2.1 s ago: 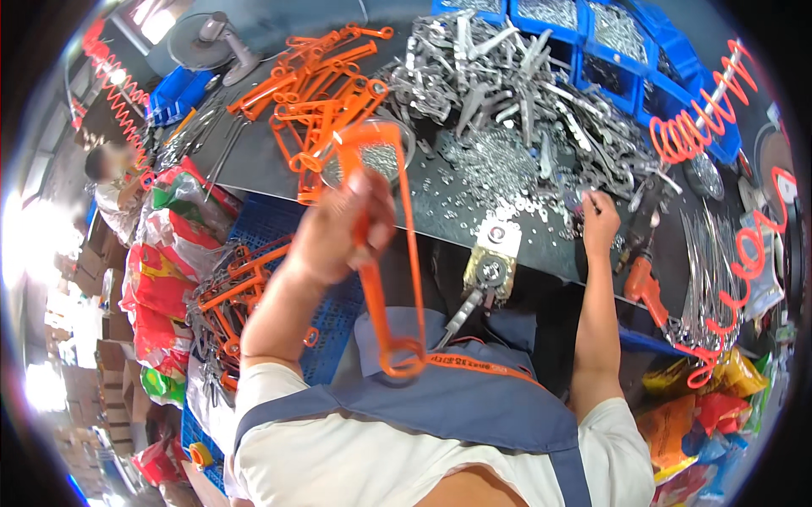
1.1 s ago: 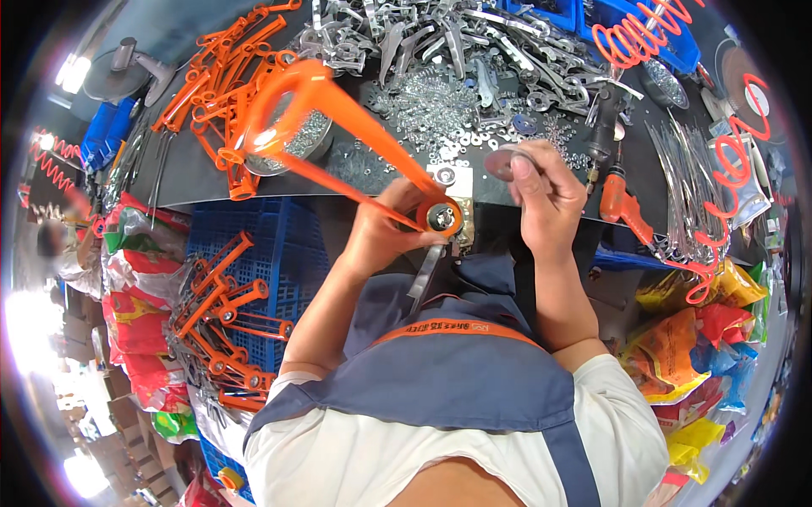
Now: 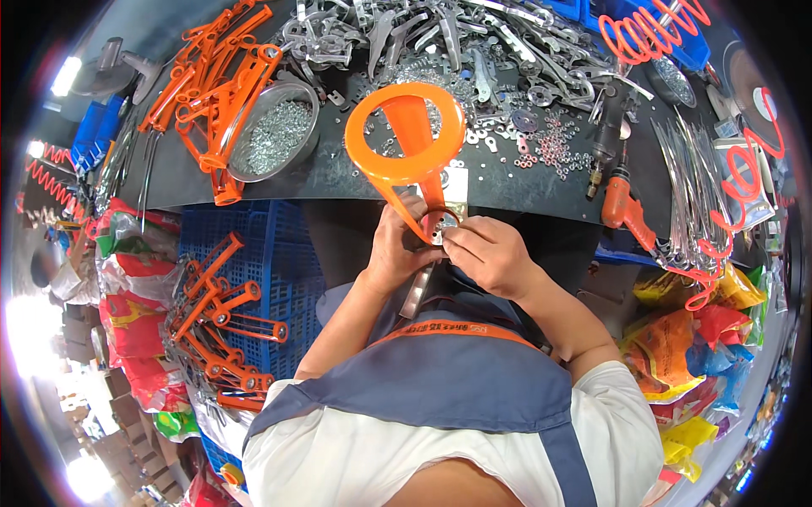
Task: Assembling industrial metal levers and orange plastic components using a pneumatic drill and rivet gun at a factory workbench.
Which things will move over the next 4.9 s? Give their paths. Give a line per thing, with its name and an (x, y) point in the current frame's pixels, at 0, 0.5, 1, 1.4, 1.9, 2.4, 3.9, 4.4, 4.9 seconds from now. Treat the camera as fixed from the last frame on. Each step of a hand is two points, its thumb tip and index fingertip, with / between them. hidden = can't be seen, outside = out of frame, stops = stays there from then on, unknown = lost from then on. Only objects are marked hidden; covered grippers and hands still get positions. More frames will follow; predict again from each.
orange caulking gun frame: (409, 158) (401, 158) (408, 155) (380, 152) (385, 141) (385, 141) (385, 141) (455, 169) (430, 166)
orange pneumatic drill: (623, 208) (623, 208) (623, 208) (623, 208) (611, 196) (640, 271) (565, 240) (490, 221) (486, 195)
left hand: (447, 250)/(425, 203) (439, 251)/(433, 223) (296, 139)/(290, 124) (263, 118)/(269, 117) (243, 141)/(251, 131) (356, 233)/(367, 228) (435, 257)/(437, 243) (443, 258)/(450, 247) (434, 258)/(437, 246)
right hand: (455, 252)/(451, 244) (456, 249)/(450, 243) (459, 248)/(455, 242) (454, 251)/(452, 244) (617, 213)/(625, 188) (646, 296)/(613, 249) (542, 271)/(533, 226) (510, 238)/(512, 228) (512, 240)/(512, 219)

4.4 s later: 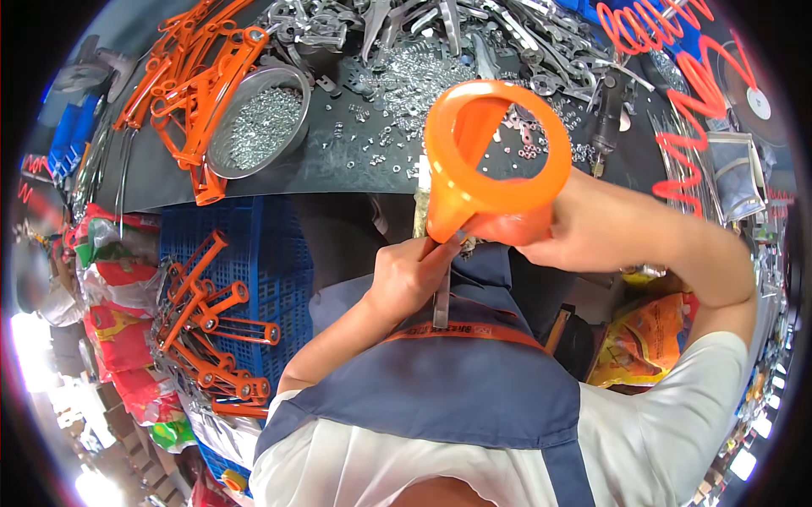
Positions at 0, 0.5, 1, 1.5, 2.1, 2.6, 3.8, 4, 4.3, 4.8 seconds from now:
orange caulking gun frame: (476, 165) (458, 163) (458, 163) (458, 163) (458, 163) (470, 150) (448, 153) (428, 160) (115, 311) (268, 212)
orange pneumatic drill: (514, 222) (518, 203) (587, 288) (552, 278) (540, 294) (559, 256) (634, 179) (645, 203) stops
silver lever handle with rod: (443, 294) (443, 294) (443, 294) (443, 294) (443, 294) (425, 292) (430, 294) (421, 300) (289, 326) (399, 319)
left hand: (447, 254)/(455, 243) (437, 255)/(441, 241) (375, 242)/(395, 263) (385, 248)/(401, 253) (390, 244)/(403, 265) (440, 256)/(418, 215) (401, 222)/(402, 140) (426, 241)/(448, 184) (124, 332)/(141, 264) (321, 264)/(402, 189)
right hand: (531, 238)/(530, 226) (533, 240)/(530, 218) (556, 309)/(542, 257) (527, 309)/(511, 270) (516, 315)/(498, 274) (545, 280)/(532, 236) (642, 192)/(643, 181) (573, 225)/(575, 205) (462, 303)/(464, 287) (454, 178)/(460, 163)

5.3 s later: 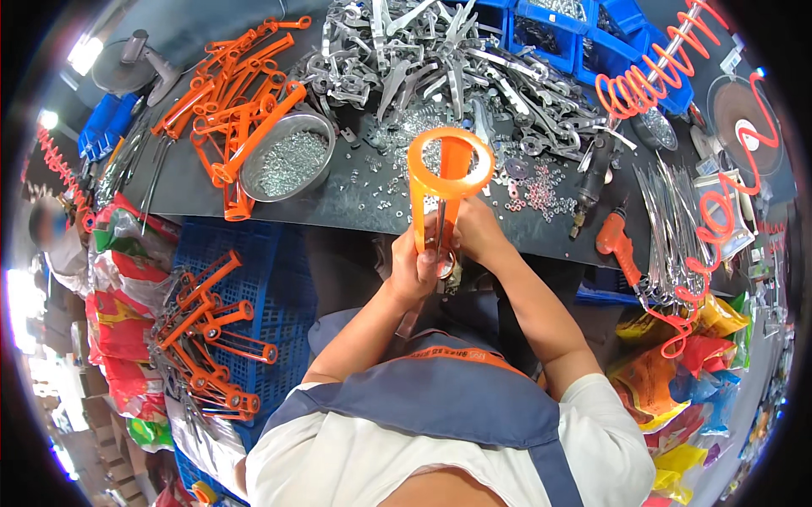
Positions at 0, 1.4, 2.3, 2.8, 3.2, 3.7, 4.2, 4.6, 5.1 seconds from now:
orange caulking gun frame: (441, 190) (430, 181) (436, 174) (454, 173) (462, 177) (449, 173) (413, 176) (423, 169) (213, 261)
black pneumatic rivet gun: (594, 175) (592, 186) (582, 176) (649, 33) (466, 10) (590, 81) (587, 186) stops
silver lever handle with rod: (416, 308) (405, 289) (410, 291) (415, 289) (413, 290) (413, 289) (433, 304) (428, 293) (323, 294)
shiny plunger disc: hidden (427, 173) (430, 158) (453, 169) (463, 165) (448, 165) (415, 173) (309, 199) (168, 253)
left hand: (428, 249)/(446, 227) (435, 222)/(449, 230) (437, 223)/(450, 224) (452, 226)/(457, 227) (455, 224)/(460, 227) (455, 232)/(459, 221) (449, 236)/(444, 218) (443, 219)/(441, 210) (224, 258)/(226, 238)
right hand: (442, 221)/(446, 209) (583, 182)/(578, 165) (553, 178)/(559, 175) (607, 2)/outside (404, 56)/(407, 20) (564, 111)/(571, 105) (459, 296)/(463, 280) (402, 324)/(413, 326) (433, 332)/(430, 313)

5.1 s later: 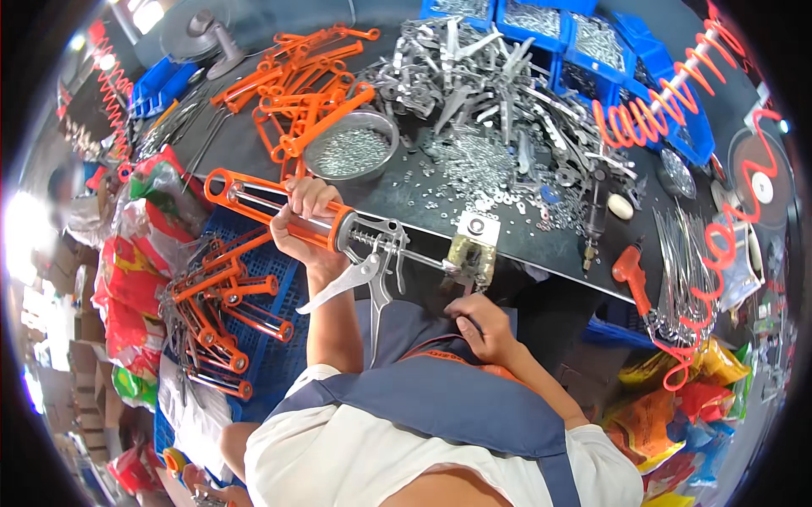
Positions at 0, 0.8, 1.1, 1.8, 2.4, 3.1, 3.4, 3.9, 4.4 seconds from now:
orange caulking gun frame: (277, 209) (226, 303) (248, 288) stops
silver lever handle with rod: (370, 264) (170, 285) hidden hidden hidden hidden hidden hidden hidden
silver metal lever handle: hidden hidden hidden (453, 262) (417, 279) (460, 266) (454, 264) (409, 259) (384, 268)
left hand: (285, 212)/(291, 195) (196, 297)/(192, 272) (183, 328)/(174, 309) (398, 282)/(418, 239) (426, 287)/(436, 258) (460, 274)/(455, 246) (456, 272)/(452, 247) (416, 250)/(410, 241) (381, 243)/(382, 239)
right hand: (459, 325)/(459, 307) (461, 279)/(452, 273) (526, 185)/(527, 180) (508, 264)/(507, 243) (498, 242)/(494, 224) (479, 260)/(485, 244) (467, 265)/(478, 250) (440, 226)/(443, 215) (444, 152)/(445, 150)

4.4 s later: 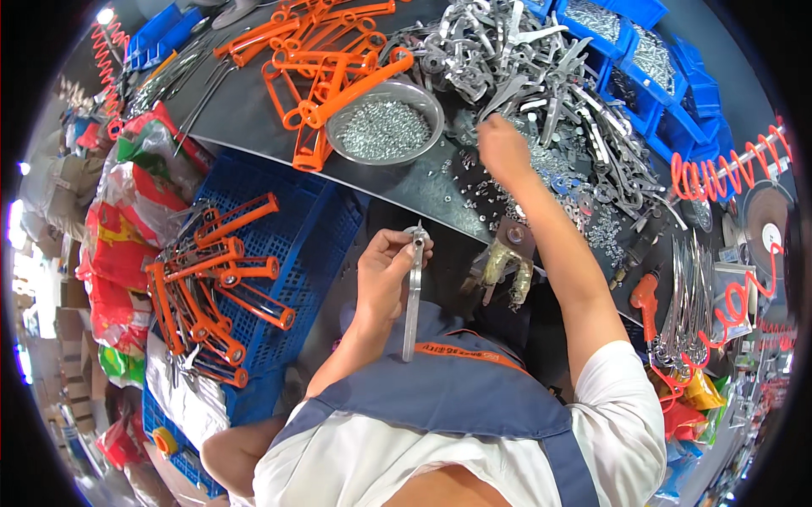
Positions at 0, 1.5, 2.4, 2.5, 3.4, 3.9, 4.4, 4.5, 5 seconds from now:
silver metal lever handle: (415, 273) (486, 301) (469, 286) (468, 285) (469, 268) (429, 236) (514, 255) (516, 269) (487, 304)
thin steel rod: hidden hidden hidden hidden (644, 299) (507, 273) (519, 302) (522, 308) (534, 341)
left hand: (414, 244)/(414, 238) (501, 300)/(492, 250) (471, 291)/(468, 238) (471, 290)/(468, 236) (482, 255)/(474, 215) (451, 256)/(440, 212) (484, 297)/(521, 264) (469, 302)/(489, 253) (500, 326)/(517, 285)
right hand: (485, 142)/(486, 139) (498, 299)/(504, 285) (669, 321)/(670, 319) (670, 321)/(671, 319) (631, 338)/(634, 319) (571, 320)/(555, 301) (525, 272)/(530, 263) (537, 277)/(540, 271) (537, 307)/(519, 281)

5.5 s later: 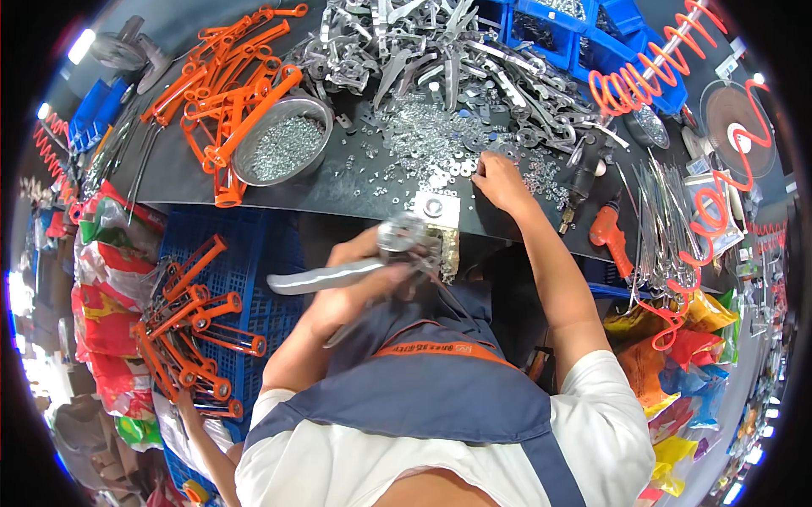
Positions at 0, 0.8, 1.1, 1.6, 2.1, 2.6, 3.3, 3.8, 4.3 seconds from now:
silver metal lever handle: (368, 262) (419, 267) (412, 266) (420, 287) (402, 293) (395, 295) (430, 289) (425, 287) (405, 292)
thin steel rod: (450, 302) (474, 296) (473, 298) (463, 302) (453, 305) (444, 307) (475, 306) (469, 299) hidden
left hand: (413, 276)/(424, 248) (450, 277)/(446, 269) (443, 277)/(444, 263) (452, 294)/(451, 286) (428, 291)/(428, 283) (423, 295)/(419, 292) (460, 288)/(461, 274) (454, 279)/(469, 244) (433, 280)/(443, 246)
right hand: (474, 176)/(480, 166) (474, 262)/(474, 255) (466, 262)/(465, 251) (460, 285)/(446, 258) (418, 142)/(418, 139) (430, 104)/(435, 99) (451, 245)/(448, 235) (498, 255)/(480, 240) (471, 251)/(456, 251)

